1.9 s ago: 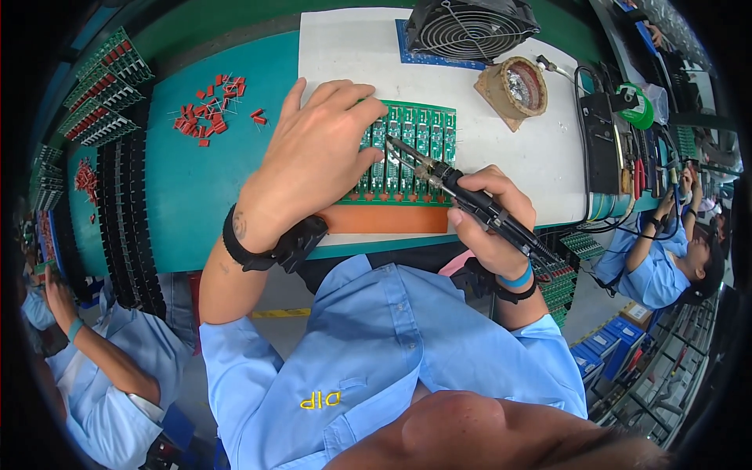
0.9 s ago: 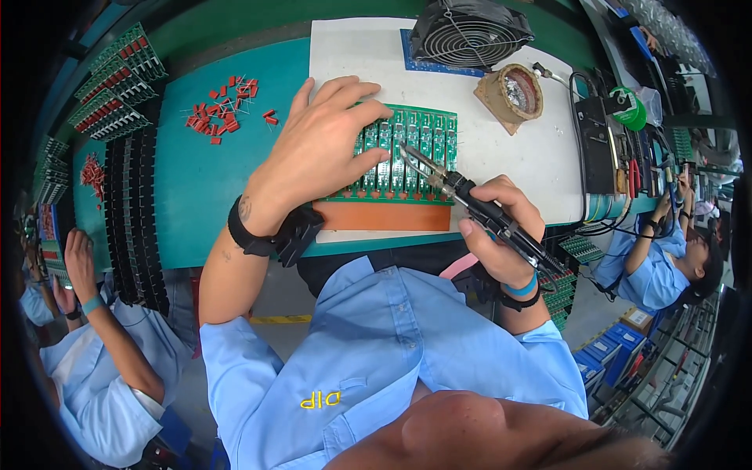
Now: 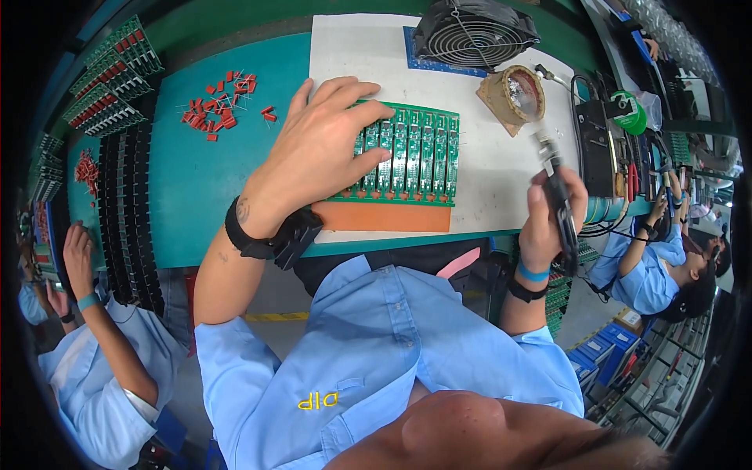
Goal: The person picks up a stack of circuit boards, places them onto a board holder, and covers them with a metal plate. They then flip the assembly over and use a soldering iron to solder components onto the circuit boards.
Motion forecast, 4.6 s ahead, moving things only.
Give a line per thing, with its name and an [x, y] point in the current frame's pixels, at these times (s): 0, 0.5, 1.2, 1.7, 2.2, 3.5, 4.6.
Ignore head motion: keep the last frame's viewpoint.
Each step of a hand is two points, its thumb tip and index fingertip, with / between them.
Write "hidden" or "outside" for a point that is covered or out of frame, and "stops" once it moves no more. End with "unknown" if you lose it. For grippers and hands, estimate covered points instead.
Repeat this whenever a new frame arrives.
black soldering iron with solder feeder: [557, 195] [478, 205] [507, 197] [498, 206] [464, 203] hidden [554, 164]
right hand: [520, 195]/[544, 172] [465, 222]/[475, 194] [491, 208]/[507, 178] [488, 226]/[508, 194] [448, 220]/[459, 189] unknown

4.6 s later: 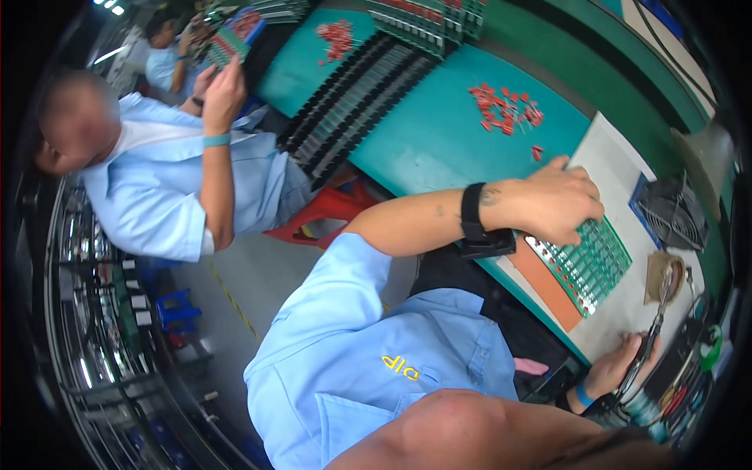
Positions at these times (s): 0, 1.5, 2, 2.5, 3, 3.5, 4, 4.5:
black soldering iron with solder feeder: [647, 343] [593, 311] [593, 300] [591, 301] [594, 309] [588, 296] stops
left hand: [568, 239]/[588, 218] [559, 226]/[585, 203] unknown
right hand: [637, 339]/[653, 330] [576, 316]/[598, 297] [577, 307]/[597, 287] [575, 307]/[595, 286] [575, 316]/[597, 297] [570, 301]/[591, 280] stops

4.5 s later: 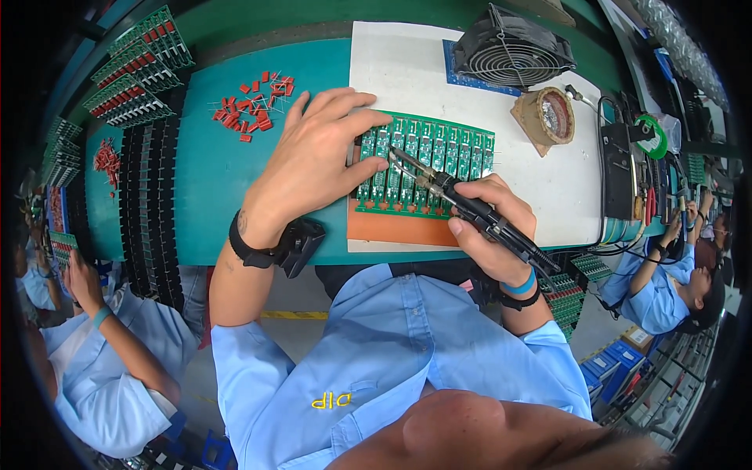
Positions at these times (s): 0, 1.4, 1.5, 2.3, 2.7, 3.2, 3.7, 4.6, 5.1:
black soldering iron with solder feeder: [469, 204] [459, 199] [459, 199] [536, 211] [567, 205] [563, 203] [637, 215] [551, 213] [541, 240]
orange board holder plate: [407, 228] [407, 228] [407, 228] [407, 228] [407, 228] [407, 228] [407, 228] [402, 217] [372, 184]
left hand: [372, 162]/[383, 121] [366, 160]/[372, 120] [364, 161]/[372, 119] [361, 163]/[368, 122] [343, 146]/[350, 92] [446, 272]/[477, 242] [451, 272]/[481, 239] [438, 277]/[457, 246] [407, 262]/[411, 221]
right hand: [456, 221]/[461, 188] [447, 217]/[449, 183] [447, 217]/[449, 183] [502, 231]/[517, 200] [552, 196]/[568, 176] [564, 203]/[576, 171] [654, 235]/[670, 230] [556, 234]/[550, 201] [525, 257]/[540, 225]

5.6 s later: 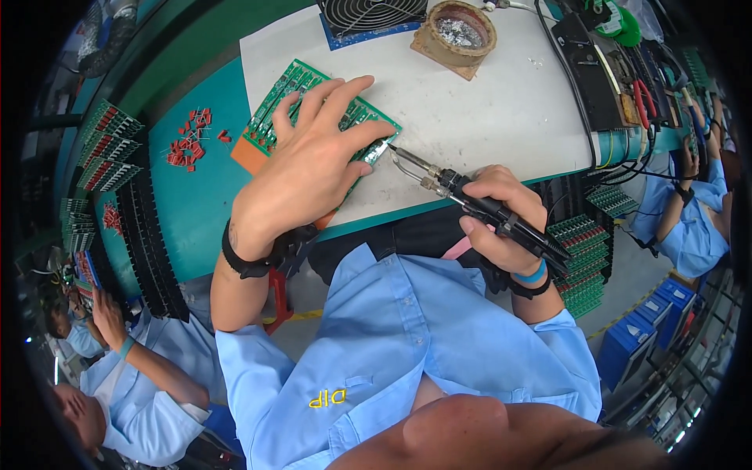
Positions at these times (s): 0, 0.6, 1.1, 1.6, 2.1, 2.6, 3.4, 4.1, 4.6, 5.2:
black soldering iron with solder feeder: [476, 201] [473, 198] [509, 174] [524, 123] [503, 165] [436, 196] [435, 190] [437, 177] [433, 174] [469, 160]
green circuit board panel: [321, 129] [322, 128] [316, 127] [317, 129] [304, 119] [312, 121] stops
orange board holder plate: [250, 157] [250, 156] [242, 158] [246, 166] [237, 125] [247, 182] stops
left hand: [352, 166]/[384, 131] [354, 168]/[386, 134] [356, 167]/[385, 128] [347, 215]/[330, 174] [278, 199]/[269, 165] [264, 116]/[253, 87] [262, 109]/[249, 91] stops
right hand: [466, 220]/[469, 189] [464, 218]/[467, 185] [489, 197]/[495, 160] [498, 131]/[515, 93] [478, 191]/[495, 137] [429, 219]/[426, 183] [428, 216]/[421, 179] [430, 203]/[425, 164] [426, 201]/[421, 164] [454, 180]/[456, 142]

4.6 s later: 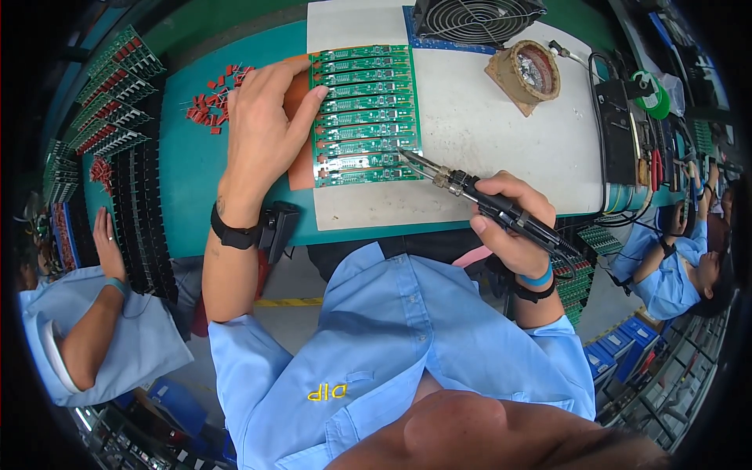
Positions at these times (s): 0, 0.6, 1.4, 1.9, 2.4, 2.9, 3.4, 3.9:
black soldering iron with solder feeder: [486, 199] [521, 194] [491, 187] [487, 185] [490, 176] [487, 173] stops
right hand: [474, 222]/[478, 187] [504, 209]/[513, 175] [476, 206]/[481, 170] [474, 205]/[478, 169] [476, 201]/[483, 162] [473, 192]/[478, 156] [477, 190]/[482, 154] [472, 195]/[477, 159]

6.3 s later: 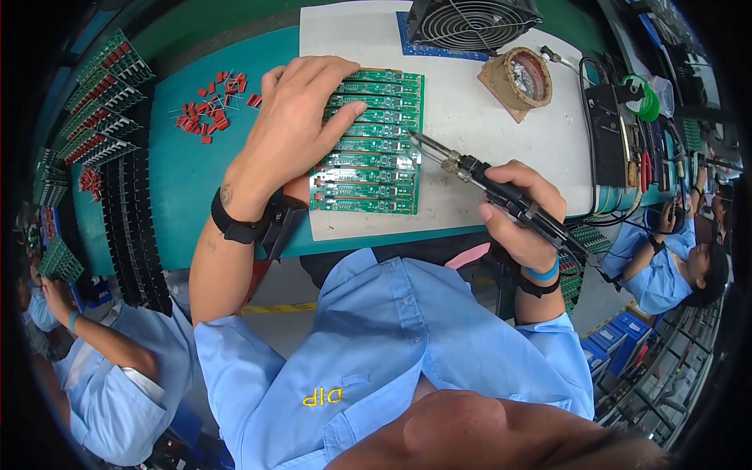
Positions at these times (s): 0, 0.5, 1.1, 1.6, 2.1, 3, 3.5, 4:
black soldering iron with solder feeder: [498, 188] [486, 176] [496, 172] [488, 164] [489, 163] [493, 155] [488, 150] [501, 148]
right hand: [480, 208]/[486, 173] [474, 196]/[477, 161] [483, 192]/[487, 157] [473, 184]/[477, 148] [477, 183]/[482, 148] [478, 175]/[483, 138] [472, 170]/[476, 135] [480, 167]/[486, 130]

